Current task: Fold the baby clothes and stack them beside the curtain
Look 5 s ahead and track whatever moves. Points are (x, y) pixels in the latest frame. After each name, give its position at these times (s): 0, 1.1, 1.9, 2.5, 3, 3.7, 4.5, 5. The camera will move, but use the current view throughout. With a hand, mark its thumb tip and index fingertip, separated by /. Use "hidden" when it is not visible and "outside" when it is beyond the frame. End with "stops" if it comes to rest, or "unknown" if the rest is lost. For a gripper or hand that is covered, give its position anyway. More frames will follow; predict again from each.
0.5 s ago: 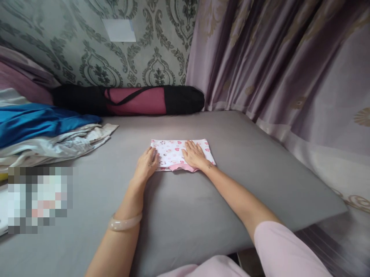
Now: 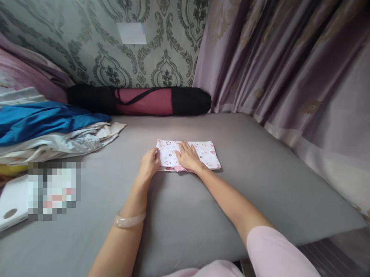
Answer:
white and pink patterned baby garment: (187, 155) (186, 156) (187, 155) (182, 154) (182, 156) (182, 156) (178, 158) (223, 145)
left hand: (157, 154)/(160, 150) (145, 153)/(149, 148) (148, 149)/(152, 143) (182, 150)/(182, 142) (177, 150)/(173, 143) (165, 152)/(159, 146) unknown
right hand: (176, 151)/(179, 143) (157, 149)/(160, 141) (159, 150)/(160, 141) (186, 150)/(186, 141) (190, 151)/(192, 142) (202, 151)/(202, 144) (210, 156)/(209, 157) (256, 151)/(255, 148)

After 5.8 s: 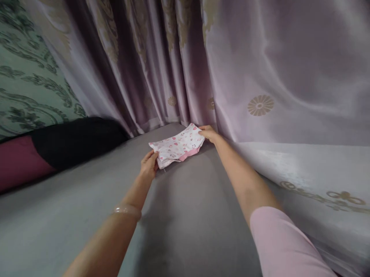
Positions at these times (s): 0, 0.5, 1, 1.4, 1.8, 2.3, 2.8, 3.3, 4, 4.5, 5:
left hand: (159, 151)/(157, 149) (162, 155)/(157, 152) (149, 176)/(148, 170) (76, 236)/(77, 220) (33, 273)/(37, 250) outside unknown

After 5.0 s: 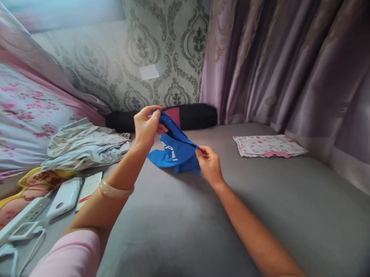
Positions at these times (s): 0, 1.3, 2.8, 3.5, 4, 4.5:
blue Pepsi T-shirt: (175, 150) (213, 177) (187, 139) (187, 139) (187, 142) (186, 115)
left hand: (161, 112)/(164, 110) (164, 153)/(162, 165) (143, 110)/(145, 108) (136, 89)/(140, 92) (145, 98)/(148, 98) (128, 75)/(134, 75)
right hand: (197, 149)/(196, 151) (216, 149)/(217, 151) (202, 108)/(202, 107) (197, 94)/(197, 96) (207, 102)/(204, 103) (211, 81)/(205, 83)

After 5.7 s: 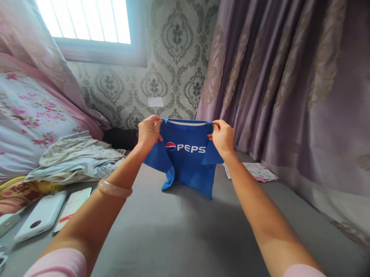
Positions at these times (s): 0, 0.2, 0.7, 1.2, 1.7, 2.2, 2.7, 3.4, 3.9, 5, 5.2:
blue Pepsi T-shirt: (187, 157) (187, 157) (181, 151) (176, 189) (180, 221) (177, 215) (175, 216) (172, 212) (178, 208) stops
left hand: (163, 121)/(164, 122) (161, 120)/(162, 121) (151, 121)/(150, 115) unknown
right hand: (213, 124)/(209, 123) (215, 124)/(211, 124) (233, 128)/(226, 118) (230, 144)/(224, 133) (197, 172)/(194, 172) (194, 168)/(193, 168) (188, 167)/(188, 167) (209, 170)/(208, 174) (208, 175)/(208, 175) (214, 172)/(212, 170) (214, 172)/(212, 172)

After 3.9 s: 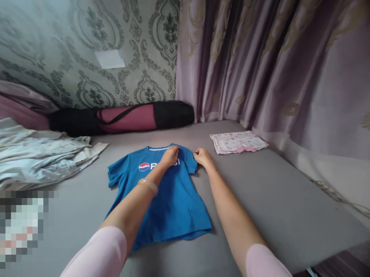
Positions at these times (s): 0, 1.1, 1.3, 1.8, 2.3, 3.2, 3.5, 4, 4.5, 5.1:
blue Pepsi T-shirt: (164, 192) (163, 192) (162, 193) (156, 187) (155, 192) (157, 194) (158, 193) (154, 196) stops
left hand: (177, 151)/(181, 150) (187, 157)/(185, 148) (187, 157)/(184, 148) (212, 217)/(207, 205) (206, 223)/(206, 226) (212, 234)/(218, 231) (217, 245)/(222, 241) (110, 244)/(111, 229) (91, 253)/(94, 251) (99, 251)/(103, 232)
right hand: (195, 153)/(195, 152) (202, 148)/(199, 146) (201, 148)/(200, 148) (202, 148)/(203, 146) (200, 166)/(195, 166) (204, 164)/(197, 164) (205, 163)/(197, 164) (207, 215)/(204, 211) (209, 228)/(207, 222) (214, 224)/(207, 215)

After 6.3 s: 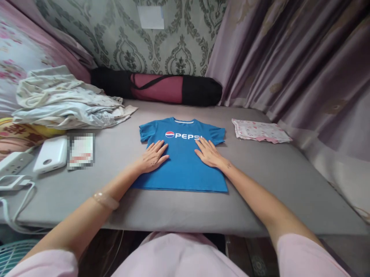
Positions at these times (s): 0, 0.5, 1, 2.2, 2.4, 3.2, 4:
blue Pepsi T-shirt: (182, 155) (182, 154) (183, 160) (180, 160) (181, 161) (183, 157) (173, 156)
left hand: (169, 157)/(168, 146) (146, 184)/(152, 169) (140, 123)/(139, 131) (141, 122)/(143, 119) (143, 122)/(142, 121) (143, 139)/(140, 143) (161, 146)/(160, 138)
right hand: (196, 151)/(196, 142) (219, 203)/(207, 187) (178, 143)/(175, 147) (159, 125)/(164, 119) (159, 126)/(164, 120) (145, 131)/(148, 125) (174, 118)/(172, 120)

